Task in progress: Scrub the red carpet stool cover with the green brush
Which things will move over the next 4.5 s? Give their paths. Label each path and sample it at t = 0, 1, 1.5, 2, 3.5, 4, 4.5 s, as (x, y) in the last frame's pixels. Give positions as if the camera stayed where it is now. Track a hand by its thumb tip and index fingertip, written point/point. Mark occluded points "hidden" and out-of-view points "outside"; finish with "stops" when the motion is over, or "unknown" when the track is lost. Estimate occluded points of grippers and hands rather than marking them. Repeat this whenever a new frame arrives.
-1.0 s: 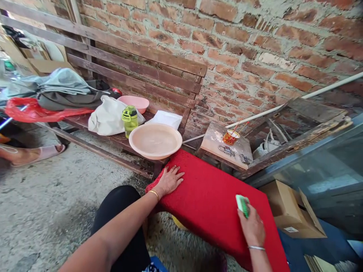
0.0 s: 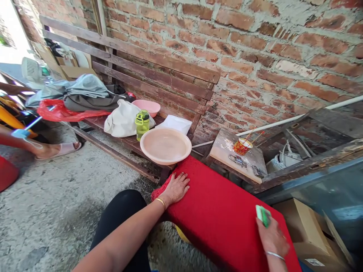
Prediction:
green scrub brush: (263, 215) (230, 185) (276, 219) (192, 175) (179, 190) (173, 199) (239, 241)
left hand: (189, 186)/(190, 180) (186, 186)/(188, 180) (189, 187)/(191, 181) (174, 187)/(173, 179) (170, 179)/(170, 179) (171, 182)/(172, 181) unknown
right hand: (260, 216)/(269, 218) (230, 189)/(233, 183) (272, 215)/(278, 216) (189, 177)/(196, 171) (179, 193)/(182, 183) (172, 202)/(176, 190) (235, 240)/(246, 233)

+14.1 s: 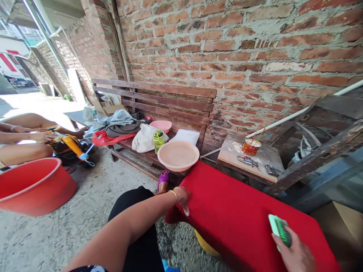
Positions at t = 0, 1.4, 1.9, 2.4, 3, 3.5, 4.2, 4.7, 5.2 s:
green scrub brush: (280, 230) (236, 221) (236, 221) (237, 222) (237, 223) (238, 223) (240, 224) (239, 224) (236, 223)
peach plastic basin: (178, 156) (178, 155) (178, 154) (178, 154) (199, 168) (203, 172) (208, 176) stops
left hand: (189, 219)/(187, 201) (172, 155)/(166, 157) unknown
right hand: (277, 231)/(281, 222) (237, 227)/(238, 215) (236, 227)/(237, 215) (237, 228)/(238, 216) (238, 229)/(240, 218) (238, 229)/(240, 219) (241, 229)/(243, 219) (240, 230)/(242, 219) (237, 231)/(237, 218)

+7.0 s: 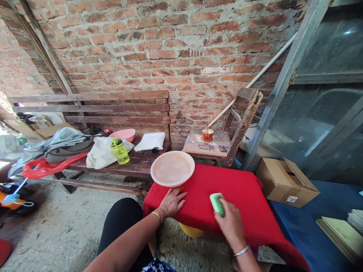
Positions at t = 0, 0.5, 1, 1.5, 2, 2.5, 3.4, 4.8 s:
green scrub brush: (218, 204) (268, 215) (277, 214) (216, 214) (223, 212) (251, 214) (192, 205) (208, 198)
right hand: (219, 211)/(219, 200) (266, 216)/(275, 212) (278, 213)/(283, 218) (217, 220)/(218, 209) (223, 217)/(227, 208) (247, 215)/(254, 213) (193, 209)/(193, 203) (210, 205)/(208, 199)

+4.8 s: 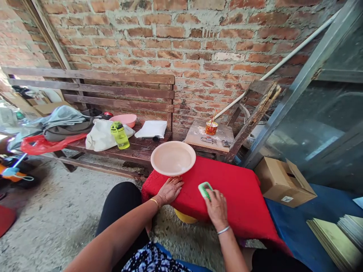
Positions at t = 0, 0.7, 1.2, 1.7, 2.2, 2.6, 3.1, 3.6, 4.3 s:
green scrub brush: (206, 190) (193, 185) (218, 176) (230, 171) (218, 162) (264, 181) (196, 176) (182, 189) (173, 193)
left hand: (180, 187)/(184, 183) (180, 189)/(183, 185) (182, 190)/(185, 185) (181, 190)/(185, 184) (178, 189)/(183, 185) (181, 189)/(185, 186) (182, 191)/(183, 189) (144, 160)/(143, 157) (158, 160)/(157, 158)
right hand: (207, 197)/(206, 191) (196, 187)/(194, 183) (217, 180)/(219, 177) (229, 172)/(233, 170) (217, 165)/(219, 162) (263, 180)/(268, 181) (196, 178)/(198, 176) (179, 191)/(183, 184) (173, 197)/(175, 190)

